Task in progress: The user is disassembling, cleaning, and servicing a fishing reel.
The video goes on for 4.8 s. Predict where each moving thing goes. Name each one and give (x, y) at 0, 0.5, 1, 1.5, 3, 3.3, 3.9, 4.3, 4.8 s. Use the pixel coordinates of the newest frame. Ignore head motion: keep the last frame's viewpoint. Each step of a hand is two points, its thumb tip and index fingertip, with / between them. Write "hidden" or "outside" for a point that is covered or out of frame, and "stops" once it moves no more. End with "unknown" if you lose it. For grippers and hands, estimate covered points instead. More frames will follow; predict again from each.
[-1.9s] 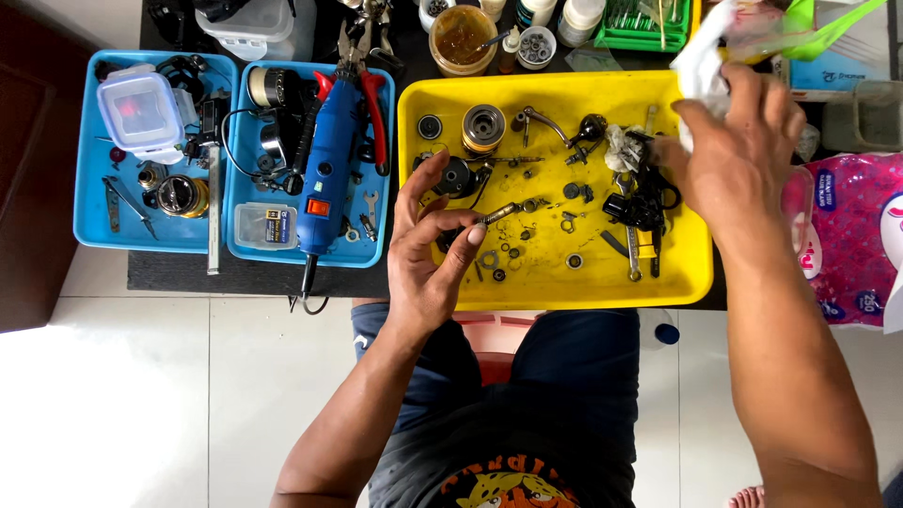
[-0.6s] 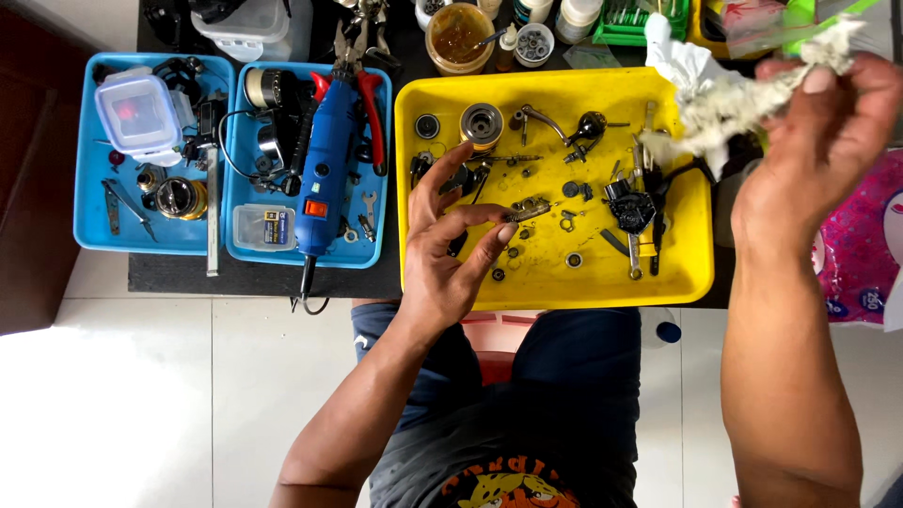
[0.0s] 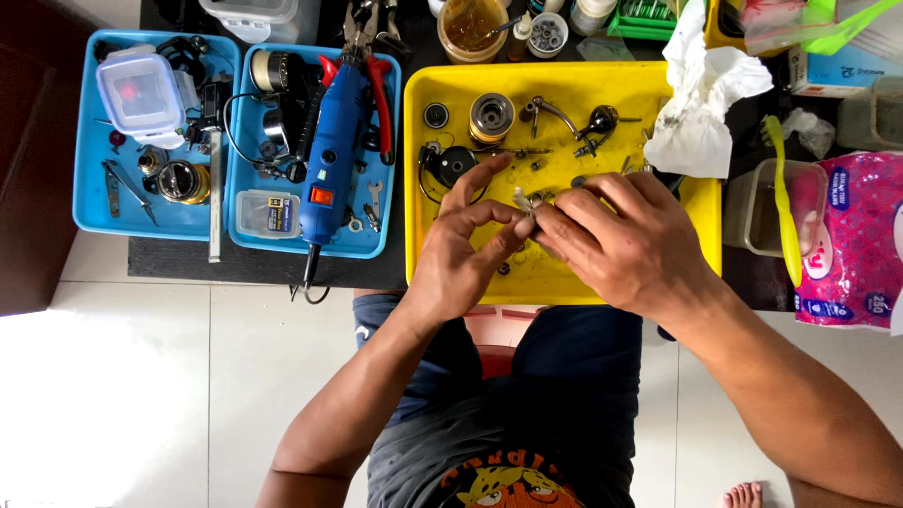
brass pinion gear shaft: (531, 214) (535, 234) (539, 252) hidden (534, 251) (536, 245) (541, 232) (526, 234) (526, 230)
small greasy crumpled rag: (523, 200) (576, 303) (561, 254) (524, 214) (544, 289) (545, 278) (578, 211) (570, 203) (539, 249)
left hand: (529, 229)/(529, 233) (546, 271)/(549, 261) (532, 256)/(526, 243) (525, 239)/(526, 228) (531, 262)/(531, 253) (534, 261)/(535, 248) (530, 240)/(523, 228) (519, 245)/(520, 231) (539, 259)/(535, 242)
right hand: (534, 220)/(545, 204) (555, 283)/(569, 284) (555, 271)/(541, 232) (546, 235)/(548, 215) (547, 258)/(554, 266) (552, 244)/(548, 253) (612, 207)/(597, 194) (603, 232)/(609, 205) (553, 231)/(554, 234)

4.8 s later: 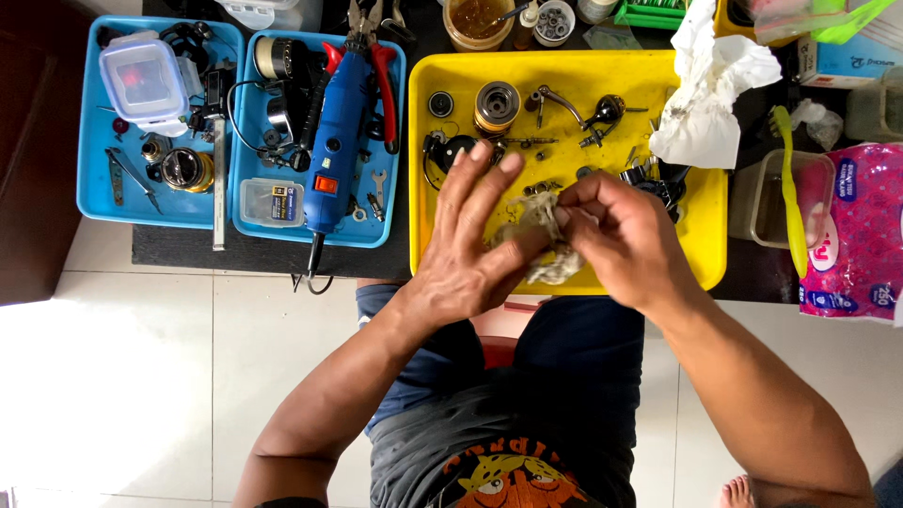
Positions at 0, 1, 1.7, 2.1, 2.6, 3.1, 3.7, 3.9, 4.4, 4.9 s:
brass pinion gear shaft: (530, 216) (531, 206) (585, 207) (586, 215) (578, 220) (566, 209) (556, 201) (558, 198) (558, 208) (554, 207)
small greasy crumpled rag: (543, 237) (652, 150) (657, 101) stops
left hand: (543, 246)/(540, 229) (507, 220)/(514, 207) (555, 226)/(569, 231) (561, 233)/(593, 236) (565, 250)/(577, 223) (554, 243)/(568, 229) (544, 230)/(574, 225) (546, 229)/(555, 220) (547, 237)/(551, 225) (544, 237)/(550, 227)
right hand: (558, 219)/(558, 222) (649, 146)/(662, 130) (607, 205)/(598, 171) (614, 188)/(601, 177) (592, 190)/(587, 180) (596, 180)/(577, 178) (572, 182)/(559, 173) (570, 180)/(560, 170) (573, 190)/(566, 180) (574, 198)/(564, 184)

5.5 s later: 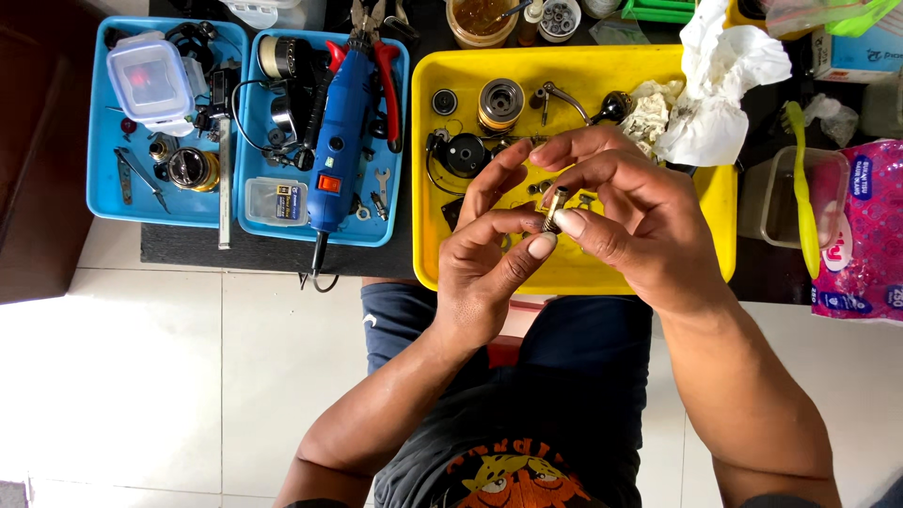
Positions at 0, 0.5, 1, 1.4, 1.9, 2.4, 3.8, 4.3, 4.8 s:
left hand: (546, 242)/(547, 233) (546, 241)/(546, 232) (539, 240)/(546, 230) (540, 238)/(554, 234) (537, 238)/(565, 239) (542, 245)/(558, 232) (545, 239)/(540, 222) (545, 241)/(561, 224) (550, 243)/(551, 225)
right hand: (565, 216)/(555, 198) (566, 213)/(553, 199) (566, 210)/(556, 193) (566, 206)/(561, 196) (576, 199)/(558, 190) (574, 200)/(564, 193) (576, 197)/(563, 185) (583, 194)/(566, 186) (584, 195)/(563, 182)

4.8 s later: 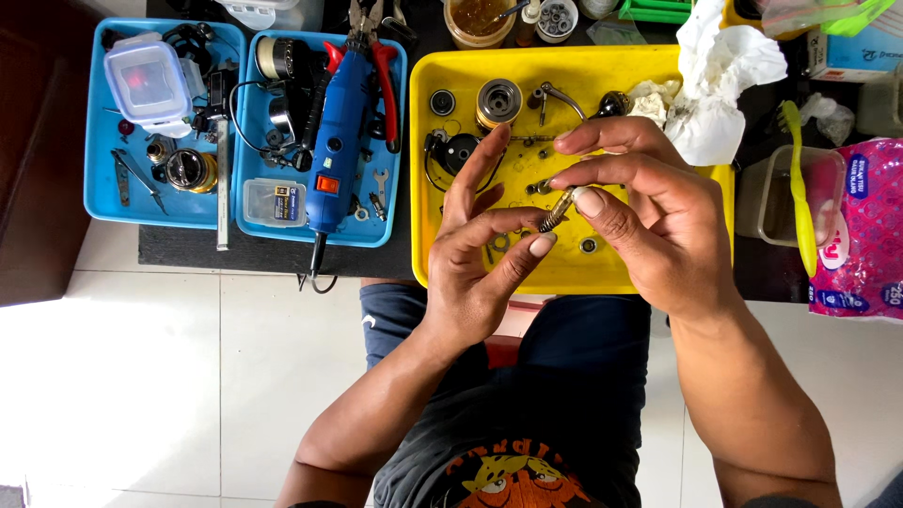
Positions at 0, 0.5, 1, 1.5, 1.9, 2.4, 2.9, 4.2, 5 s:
brass pinion gear shaft: (559, 210) (556, 207) (554, 209) (558, 212) (556, 209) (549, 212) (547, 238) (538, 201) (599, 182)
left hand: (549, 242)/(550, 224) (547, 239)/(545, 219) (547, 239)/(542, 219) (551, 246)/(548, 223) (548, 236)/(542, 219) (540, 230)/(535, 213) (540, 244)/(539, 220) (534, 213)/(529, 200) (421, 194)/(445, 183)
right hand: (583, 194)/(561, 180) (556, 208)/(553, 178) (577, 193)/(556, 178) (586, 196)/(566, 185) (570, 197)/(559, 181) (575, 193)/(567, 188) (562, 233)/(532, 228) (552, 195)/(560, 189) (608, 181)/(605, 167)

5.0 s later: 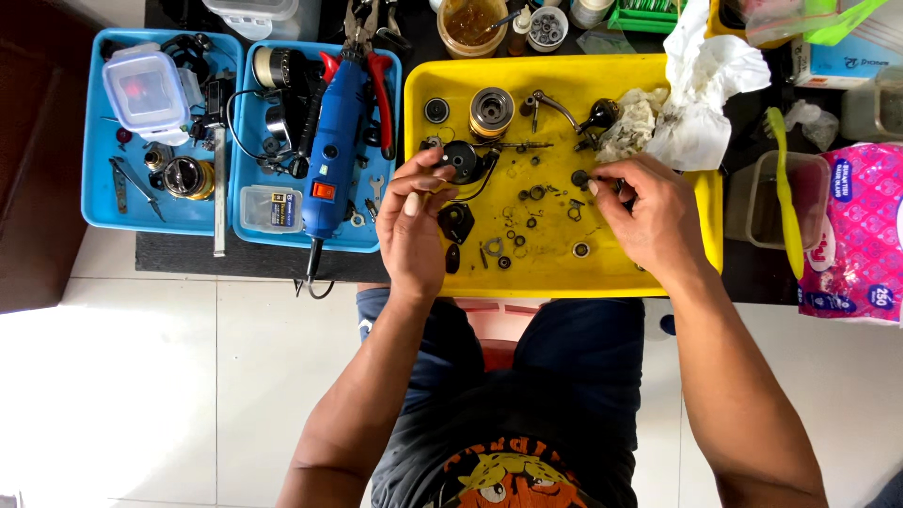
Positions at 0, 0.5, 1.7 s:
brass pinion gear shaft: (588, 185) (548, 185) (534, 224)
left hand: (414, 198)/(437, 187) (407, 201)/(432, 189) (441, 215)/(452, 198)
right hand: (597, 184)/(594, 170) (565, 194)/(558, 176) (556, 227)/(547, 212)

